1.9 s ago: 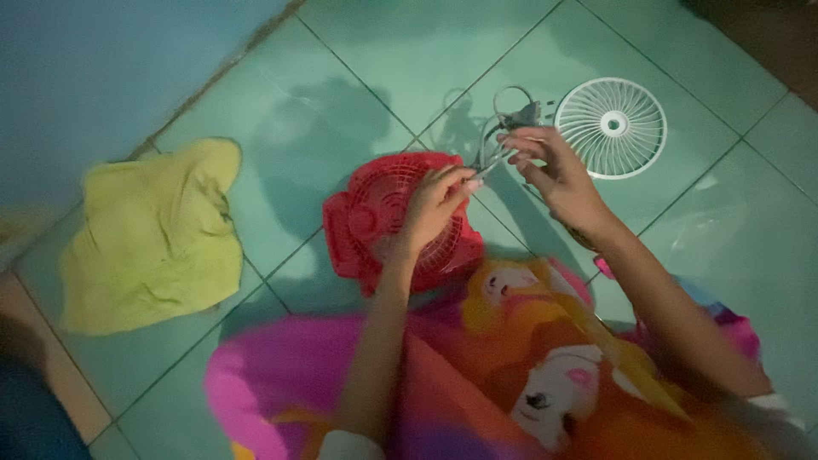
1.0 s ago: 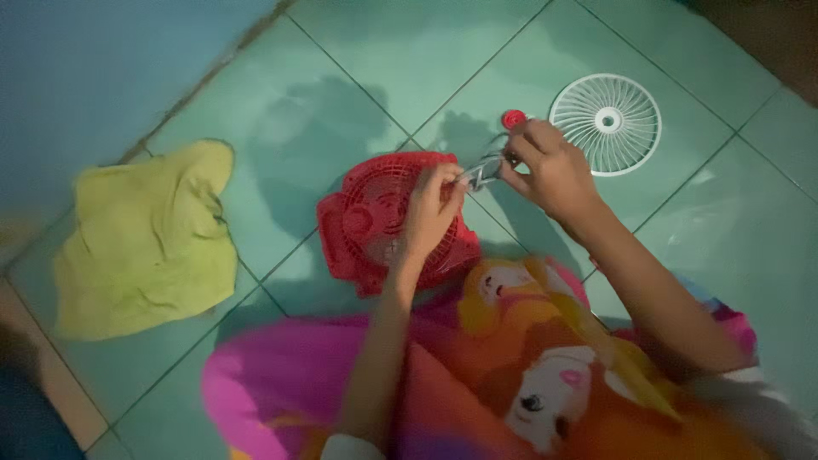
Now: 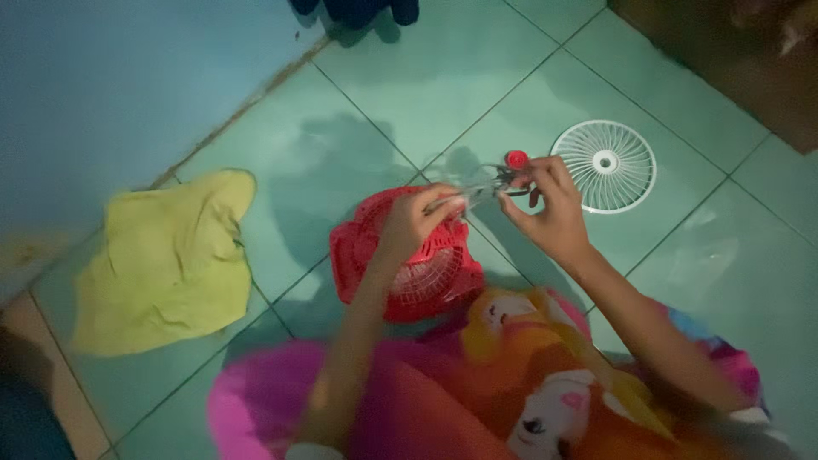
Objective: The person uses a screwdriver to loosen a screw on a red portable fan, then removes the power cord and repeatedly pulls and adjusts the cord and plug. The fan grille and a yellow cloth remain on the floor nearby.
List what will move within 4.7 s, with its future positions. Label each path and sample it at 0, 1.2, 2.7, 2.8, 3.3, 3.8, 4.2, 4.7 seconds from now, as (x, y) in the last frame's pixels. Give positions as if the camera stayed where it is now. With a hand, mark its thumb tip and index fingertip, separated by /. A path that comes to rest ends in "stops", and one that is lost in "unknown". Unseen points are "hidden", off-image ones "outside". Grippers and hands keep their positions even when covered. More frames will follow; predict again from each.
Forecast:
gray power cord with plug: (488, 188) (441, 168) (484, 195) (490, 190) (483, 205) (477, 217) stops
left hand: (455, 203)/(457, 193) (408, 187)/(421, 195) (448, 201)/(450, 193) (460, 200)/(462, 192) (457, 213)/(472, 169) (447, 203)/(461, 200) (443, 216)/(452, 182) (445, 215)/(452, 228)
right hand: (501, 195)/(517, 168) (441, 185)/(436, 183) (510, 200)/(525, 224) (516, 201)/(515, 224) (514, 225)/(516, 236) (506, 236)/(517, 241) (508, 221)/(536, 234) (521, 200)/(529, 226)

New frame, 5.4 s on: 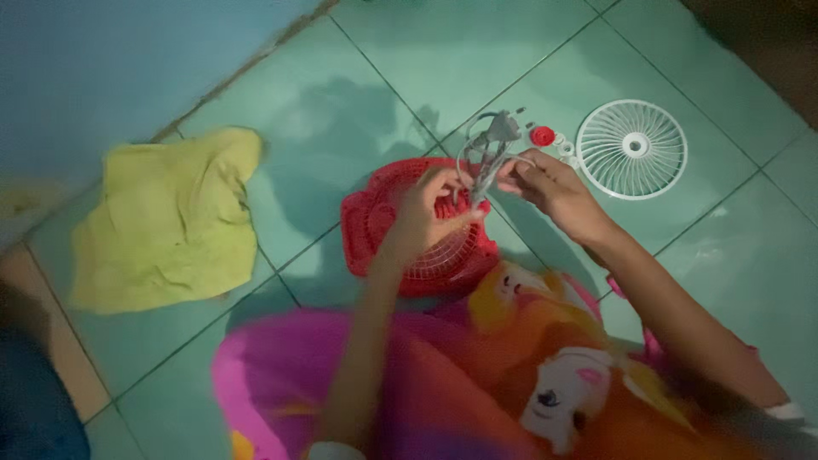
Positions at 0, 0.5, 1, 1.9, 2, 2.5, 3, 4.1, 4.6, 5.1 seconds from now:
gray power cord with plug: (489, 156) (448, 144) (466, 156) (453, 176) (460, 174) (446, 189) (451, 198) (455, 199) (477, 201) (479, 203)
left hand: (482, 208)/(470, 183) (456, 183)/(453, 180) (471, 199)/(456, 183) (432, 181)/(428, 171) (443, 179)/(442, 169) (440, 197)/(442, 177) (457, 225)/(443, 219) (439, 221)/(440, 220) (444, 208)/(444, 196) (439, 210)/(444, 203)
right hand: (521, 162)/(502, 173) (485, 193)/(468, 171) (473, 194)/(461, 178) (490, 183)/(486, 174) (499, 182)/(502, 170) (477, 232)/(467, 204) (482, 208)/(483, 210) (480, 211)/(483, 218) (471, 223)/(508, 226) (506, 205)/(514, 220)

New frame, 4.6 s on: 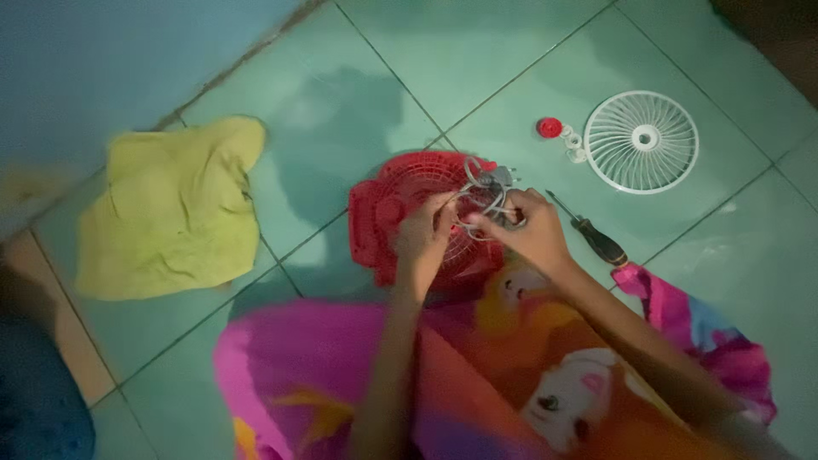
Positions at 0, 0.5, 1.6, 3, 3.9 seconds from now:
gray power cord with plug: (486, 198) (487, 200) (484, 213) (457, 241) (478, 221)
left hand: (451, 205)/(451, 192) (446, 207)/(452, 200) (467, 228)/(447, 197) (444, 249)/(436, 219) (462, 230)/(455, 191)
right hand: (478, 221)/(516, 225) (514, 202)/(522, 218) (523, 205)/(525, 198) (487, 250)/(479, 231) (484, 238)/(517, 229)

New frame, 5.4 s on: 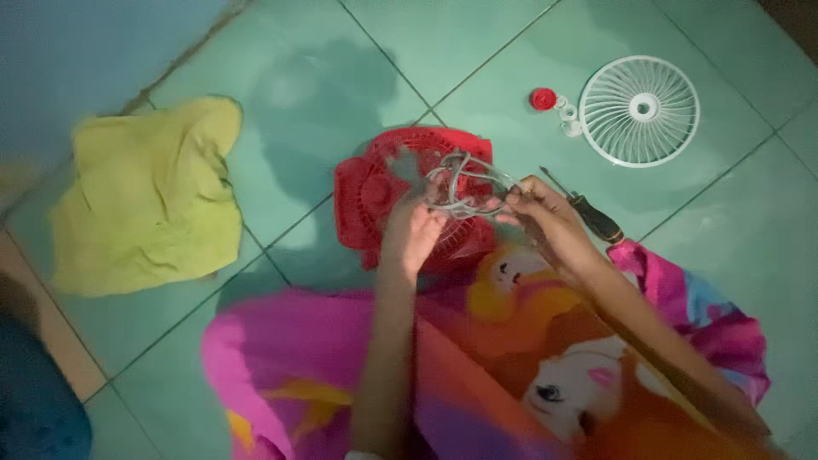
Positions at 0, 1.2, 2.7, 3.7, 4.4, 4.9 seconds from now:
gray power cord with plug: (465, 187) (494, 161) (498, 184) (513, 188) (475, 208) (460, 189)
left hand: (427, 184)/(441, 182) (412, 208)/(422, 188) (474, 223)/(479, 218) (479, 222)/(471, 181) (487, 236)/(450, 204) (450, 218)/(440, 203)
right hand: (514, 197)/(512, 201) (512, 199)/(525, 206) (542, 209)/(520, 218) (545, 193)/(541, 199) (510, 242)/(501, 202) (492, 260)/(483, 245)

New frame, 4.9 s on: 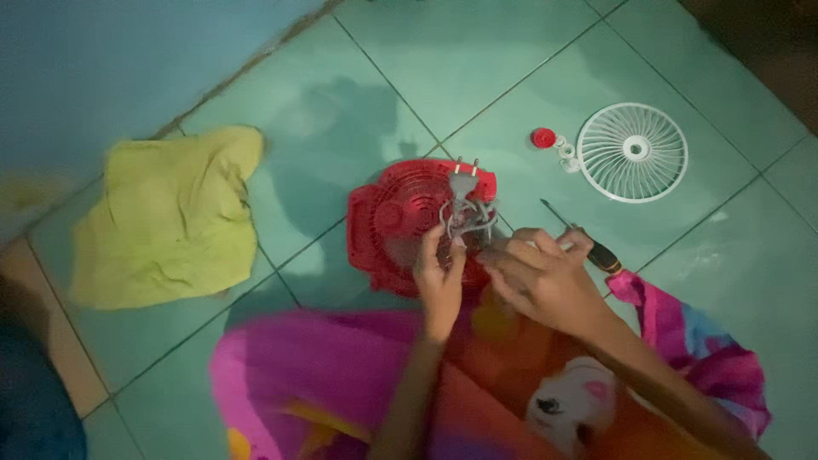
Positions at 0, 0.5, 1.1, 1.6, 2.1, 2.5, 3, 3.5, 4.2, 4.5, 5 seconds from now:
gray power cord with plug: (468, 213) (486, 219) (498, 202) (511, 195) (508, 211) (514, 198) (510, 197) (514, 203) (517, 200) (522, 203) (513, 192)
left hand: (458, 241)/(448, 226) (463, 242)/(461, 227) (471, 225)/(472, 219) (451, 204)/(459, 200) (453, 205)/(455, 207) (462, 193)/(465, 200) (461, 199)/(469, 200) (472, 200)/(476, 199) (468, 194)/(472, 184) (483, 224)/(470, 215) (496, 226)/(483, 221)
right hand: (498, 279)/(490, 265) (511, 259)/(514, 234) (511, 229)/(522, 218) (541, 220)/(538, 231) (564, 201)/(565, 204) (546, 186)/(564, 211) (517, 232)/(528, 211) (514, 235)/(507, 234) (511, 230)/(511, 226) (516, 230)/(520, 230) (513, 226)/(520, 209)

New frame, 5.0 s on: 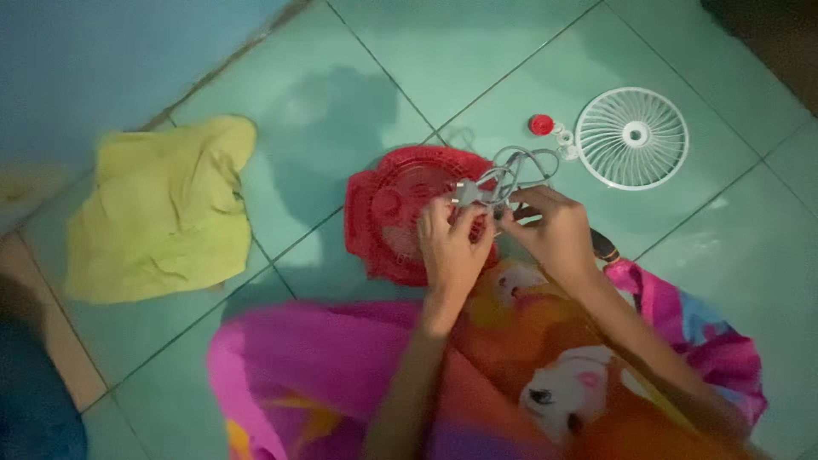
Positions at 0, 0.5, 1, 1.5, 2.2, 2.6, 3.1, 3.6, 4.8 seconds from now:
gray power cord with plug: (507, 181) (498, 190) (480, 194) (488, 195) (463, 203) stops
left hand: (491, 215)/(478, 211) (461, 207)/(441, 209) (446, 208)/(427, 207) (466, 219)/(456, 209) (394, 192)/(418, 221) (420, 216)/(426, 228) (437, 204)/(445, 222) (406, 196)/(406, 220) (416, 194)/(415, 184)
right hand: (508, 216)/(515, 199) (511, 210)/(525, 205) (529, 199)/(534, 204) (516, 203)/(523, 200) (525, 190)/(525, 197) (525, 188)/(531, 206) (486, 208)/(497, 228) (515, 188)/(522, 205) (533, 218)/(536, 219)

